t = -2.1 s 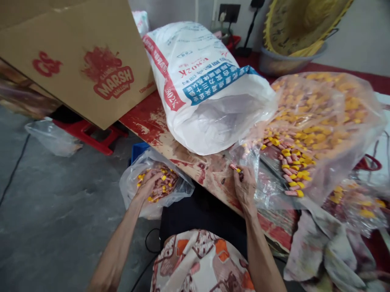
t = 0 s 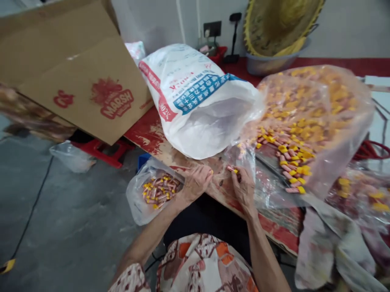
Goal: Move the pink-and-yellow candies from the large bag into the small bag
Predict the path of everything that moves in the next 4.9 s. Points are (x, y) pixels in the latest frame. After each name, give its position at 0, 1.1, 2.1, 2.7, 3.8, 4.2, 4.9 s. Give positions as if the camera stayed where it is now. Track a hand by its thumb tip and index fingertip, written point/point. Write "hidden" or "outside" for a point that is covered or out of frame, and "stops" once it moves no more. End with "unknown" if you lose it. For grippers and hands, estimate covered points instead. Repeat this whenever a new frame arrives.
left hand: (209, 173)/(209, 175) (175, 182)/(175, 180) (183, 179)/(187, 176) unknown

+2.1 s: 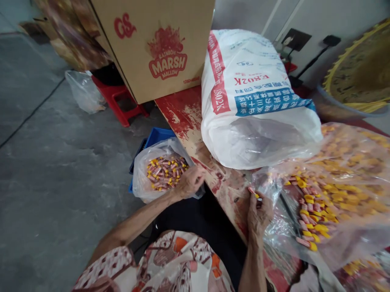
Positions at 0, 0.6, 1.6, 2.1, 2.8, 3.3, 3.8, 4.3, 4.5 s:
pink-and-yellow candy: (254, 193) (254, 194) (254, 192) (256, 191) (254, 191) (256, 192) (265, 195) (264, 194) (259, 191)
right hand: (254, 192)/(252, 192) (253, 192)/(253, 192) (256, 192)/(252, 190) (259, 193)/(251, 189) (258, 193)/(250, 189) (260, 192)/(249, 188) (265, 196)/(257, 189) (267, 195)/(258, 189) (265, 192)/(254, 191)

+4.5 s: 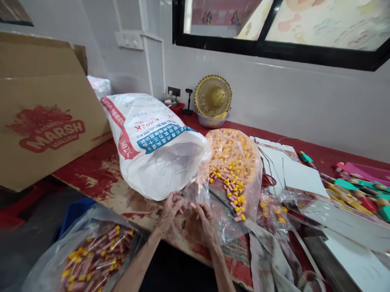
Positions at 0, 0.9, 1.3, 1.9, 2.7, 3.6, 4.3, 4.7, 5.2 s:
pink-and-yellow candy: (193, 206) (202, 225) (199, 219) (188, 209) (188, 208) (188, 207) (187, 205) (185, 203) hidden
left hand: (184, 199)/(181, 194) (202, 221)/(201, 221) (199, 215)/(197, 216) (188, 209)/(187, 208) (188, 207)/(187, 206) unknown
right hand: (194, 205)/(191, 208) (204, 195)/(196, 198) (212, 199)/(202, 200) (212, 204)/(207, 200) (222, 187)/(217, 185) (227, 183)/(223, 178) (282, 217)/(278, 205) (233, 207)/(231, 195) (235, 210)/(229, 204)

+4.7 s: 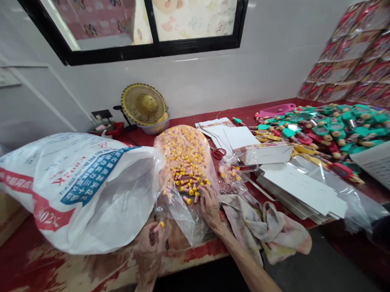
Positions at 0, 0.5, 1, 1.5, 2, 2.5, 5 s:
right hand: (204, 196)/(198, 186) (206, 197)/(200, 195) (173, 214)/(170, 216) (173, 213)/(170, 215) (175, 210)/(170, 211) (167, 216)/(170, 220) unknown

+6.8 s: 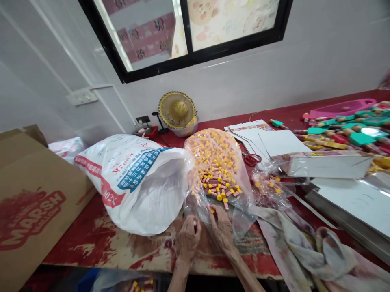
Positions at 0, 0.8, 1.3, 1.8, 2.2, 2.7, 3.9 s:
pink-and-yellow candy: (211, 210) (200, 209) (201, 211) (202, 208) (199, 216) (201, 219) hidden
left hand: (193, 219)/(196, 222) (185, 224)/(189, 226) (183, 219)/(186, 216) (160, 199)/(160, 194) (175, 212)/(176, 212) (194, 213)/(191, 216) (212, 212)/(212, 219)
right hand: (211, 209)/(208, 207) (200, 211)/(195, 209) (201, 211)/(196, 207) (202, 210)/(197, 207) (196, 213)/(198, 217) (206, 221)/(202, 219) (226, 210)/(222, 199)

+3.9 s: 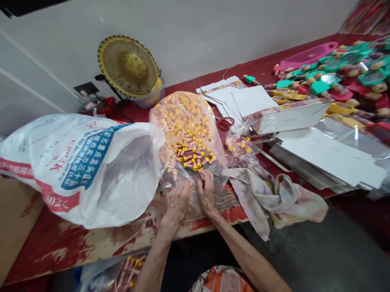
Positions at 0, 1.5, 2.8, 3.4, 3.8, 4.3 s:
left hand: (189, 186)/(190, 192) (169, 196)/(170, 197) (175, 195)/(178, 194) (163, 193)/(164, 196) (171, 196)/(173, 195) (162, 199)/(161, 199)
right hand: (201, 180)/(197, 171) (183, 186)/(183, 190) (181, 188)/(180, 187) (181, 188)/(180, 187) (180, 191)/(181, 187) (178, 192)/(182, 188)

